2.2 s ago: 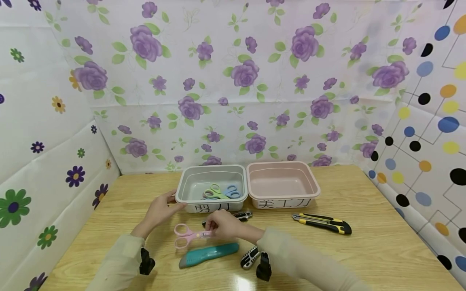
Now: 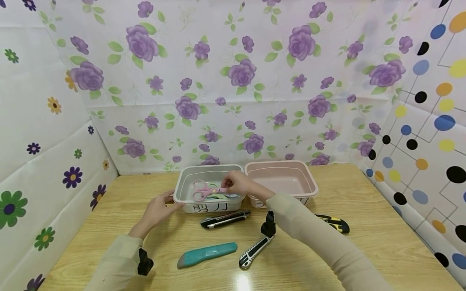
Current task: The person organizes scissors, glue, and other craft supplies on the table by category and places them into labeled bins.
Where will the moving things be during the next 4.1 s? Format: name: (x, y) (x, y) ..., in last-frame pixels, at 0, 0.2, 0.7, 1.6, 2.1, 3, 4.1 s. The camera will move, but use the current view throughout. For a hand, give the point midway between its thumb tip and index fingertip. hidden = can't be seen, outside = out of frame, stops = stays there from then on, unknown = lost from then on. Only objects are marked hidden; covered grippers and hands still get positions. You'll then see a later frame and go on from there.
right hand: (222, 189) (223, 188) (222, 188) (219, 186) (229, 184) (261, 192) (305, 217)

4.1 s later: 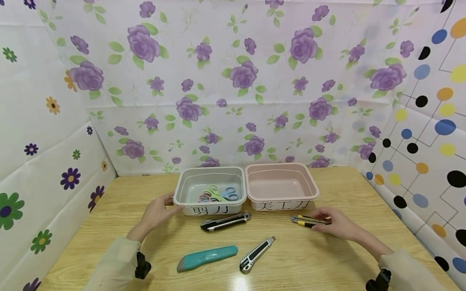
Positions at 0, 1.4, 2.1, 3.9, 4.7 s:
yellow and black utility knives: (317, 223) (319, 225) (317, 221) (294, 199) (288, 185)
right hand: (306, 220) (322, 224) (320, 220) (299, 194) (292, 182)

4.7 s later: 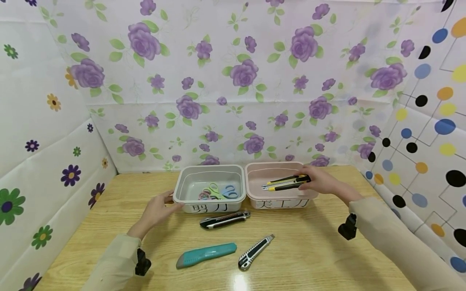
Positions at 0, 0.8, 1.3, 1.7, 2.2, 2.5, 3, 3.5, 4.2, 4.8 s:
yellow and black utility knives: (287, 183) (283, 186) (282, 189) (283, 193) stops
right hand: (291, 180) (287, 184) (286, 187) (285, 184) (283, 184) (279, 190) (268, 203) (257, 226) (257, 244) (258, 247)

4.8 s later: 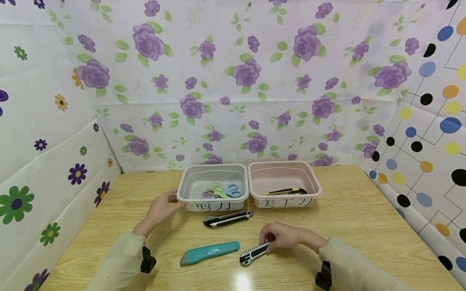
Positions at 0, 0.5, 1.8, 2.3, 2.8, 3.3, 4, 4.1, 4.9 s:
silver and black utility knife: (258, 251) (259, 246) (271, 228) (279, 218) (284, 199) (288, 188) (287, 180) (286, 180) (281, 186)
right hand: (261, 245) (262, 242) (274, 223) (281, 213) (287, 195) (291, 185) (289, 178) (288, 178) (282, 182)

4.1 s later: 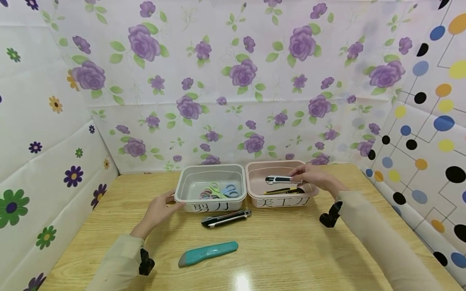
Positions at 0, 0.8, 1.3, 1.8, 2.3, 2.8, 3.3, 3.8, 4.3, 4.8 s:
silver and black utility knife: (283, 179) (279, 186) stops
right hand: (286, 177) (279, 182) (278, 182) (280, 173) (273, 180) (259, 194) (244, 212) (226, 229) (218, 244) (219, 248)

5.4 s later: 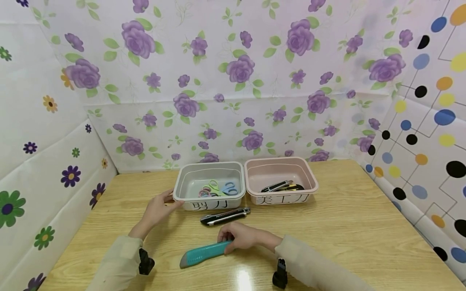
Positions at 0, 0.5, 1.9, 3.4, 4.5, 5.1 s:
teal utility knife: (209, 252) (212, 250) (253, 224) (278, 176) (283, 177) (275, 183)
right hand: (219, 246) (221, 240) (257, 214) (284, 170) (289, 171) (285, 171)

